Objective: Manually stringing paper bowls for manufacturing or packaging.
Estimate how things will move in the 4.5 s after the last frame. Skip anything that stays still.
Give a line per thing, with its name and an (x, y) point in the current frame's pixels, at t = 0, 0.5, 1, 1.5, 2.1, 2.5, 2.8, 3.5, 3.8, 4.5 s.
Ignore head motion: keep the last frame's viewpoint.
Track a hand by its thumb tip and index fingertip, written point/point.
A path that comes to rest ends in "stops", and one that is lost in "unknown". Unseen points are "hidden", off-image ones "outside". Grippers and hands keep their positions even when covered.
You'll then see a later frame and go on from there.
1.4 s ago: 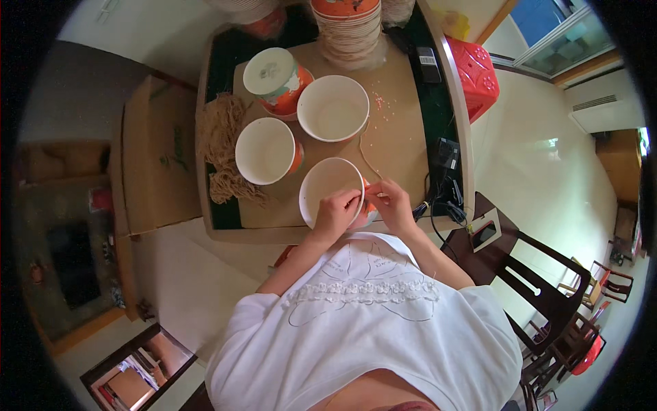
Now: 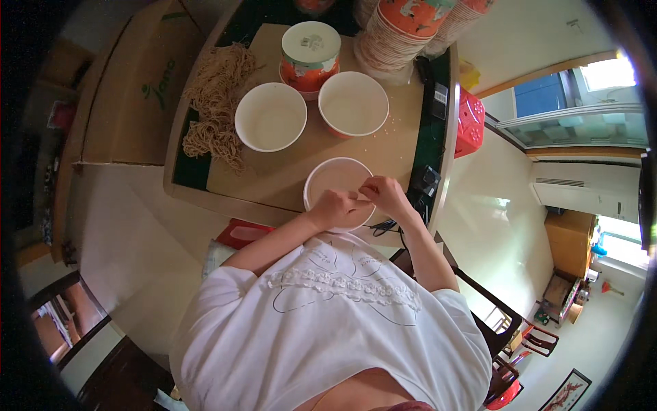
left hand: (364, 209)/(366, 204) (361, 205)/(359, 201) (371, 199)/(361, 191) (356, 208)/(351, 206) (359, 190)/(358, 195) (359, 194)/(359, 194) (357, 196)/(358, 196) (353, 195)/(354, 194) (351, 191)/(354, 192) (349, 191)/(349, 191)
right hand: (365, 192)/(365, 192) (372, 195)/(372, 193) (370, 193)/(369, 190) (369, 193)/(368, 190) (368, 195)/(366, 190) (364, 198)/(363, 190) (364, 200)/(362, 191) (360, 199)/(360, 193) stops

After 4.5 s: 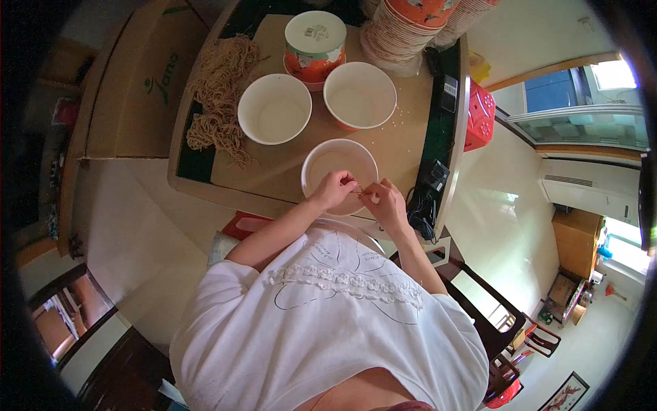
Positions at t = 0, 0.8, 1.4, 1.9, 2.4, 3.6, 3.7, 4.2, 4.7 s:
orange paper bowl with white inside: (340, 176) (335, 172) (335, 172) (334, 183) (336, 182) (328, 175) (328, 175) (328, 175) (323, 176)
piece of tan twine: (360, 192) (351, 184) (351, 188) (346, 187) (347, 187) (363, 186) (363, 188) (367, 193) (350, 204)
left hand: (355, 184)/(355, 185) (347, 182)/(345, 183) (346, 181)/(343, 181) (343, 180)/(340, 180) (339, 176)/(336, 175) (360, 184)/(361, 174) (359, 185)/(359, 176) (360, 208)/(361, 200) (331, 220)/(332, 213)
right hand: (363, 198)/(368, 193) (357, 192)/(358, 187) (357, 193)/(358, 190) (353, 194)/(352, 190) (355, 195)/(355, 192) (364, 193)/(365, 188) (365, 195)/(366, 192) (365, 196)/(367, 192) (364, 192)/(356, 185)

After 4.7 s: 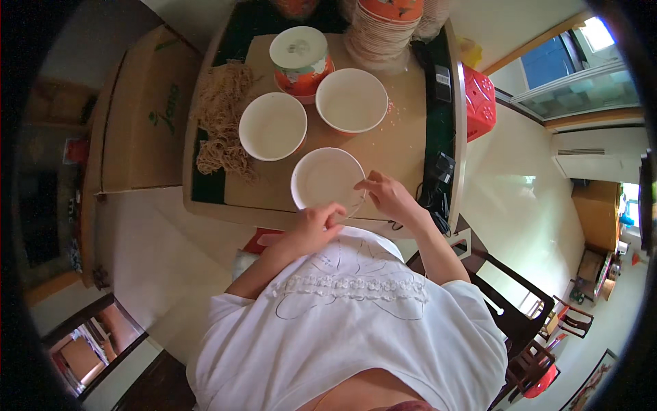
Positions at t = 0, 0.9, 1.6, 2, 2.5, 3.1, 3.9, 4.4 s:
orange paper bowl with white inside: (327, 184) (354, 152) (348, 182) (347, 184) (326, 195) (315, 185) (332, 193) (331, 192)
piece of tan twine: (356, 208) (328, 202) (337, 177) (332, 193) (351, 167) (338, 174) (368, 198) (350, 208)
left hand: (339, 225)/(339, 218) (311, 208)/(307, 207) (322, 173)/(315, 171) (358, 168)/(349, 169) (339, 179)/(338, 175) (273, 177)/(270, 166) (315, 155)/(313, 156) (362, 214)/(363, 204)
right hand: (369, 194)/(361, 188) (357, 195)/(358, 193) (350, 187)/(349, 184) (334, 163)/(329, 151) (365, 162)/(362, 158) (387, 175)/(383, 178) (445, 219)/(444, 221) (381, 210)/(380, 213)

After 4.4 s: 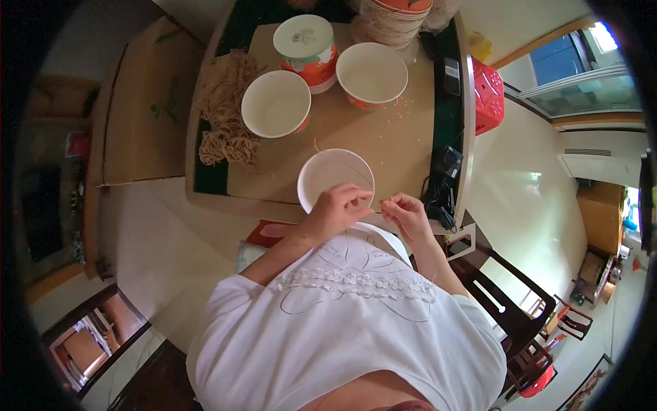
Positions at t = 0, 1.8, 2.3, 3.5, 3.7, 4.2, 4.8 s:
orange paper bowl with white inside: (336, 185) (332, 174) (344, 162) (333, 163) (329, 172) (340, 168) (328, 164)
piece of tan twine: (355, 201) (346, 180) (328, 162) (332, 165) (325, 168) (328, 169) (318, 168)
left hand: (367, 208)/(368, 198) (348, 214)/(351, 201) (345, 181)/(347, 174) (355, 183)/(358, 179) (356, 179)/(356, 175) (356, 173)/(356, 169) (364, 190)/(365, 172)
right hand: (386, 204)/(386, 207) (369, 211)/(370, 210) (360, 178)/(364, 178) (365, 187)/(367, 186) (365, 192)/(365, 188) (379, 183)/(377, 178) (370, 174)/(371, 170)

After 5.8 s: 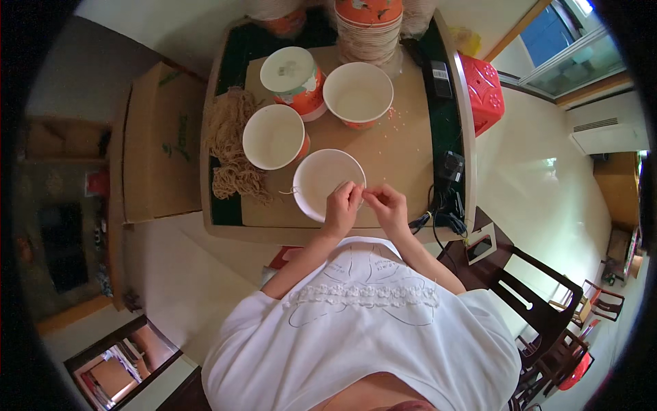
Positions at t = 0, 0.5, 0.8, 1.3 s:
left hand: (360, 188)/(353, 193) (350, 191)/(350, 182) (349, 193)/(348, 176) (350, 188)/(353, 183)
right hand: (366, 194)/(366, 192) (359, 180)/(362, 178) (358, 182)/(360, 179) (362, 188)/(364, 185)

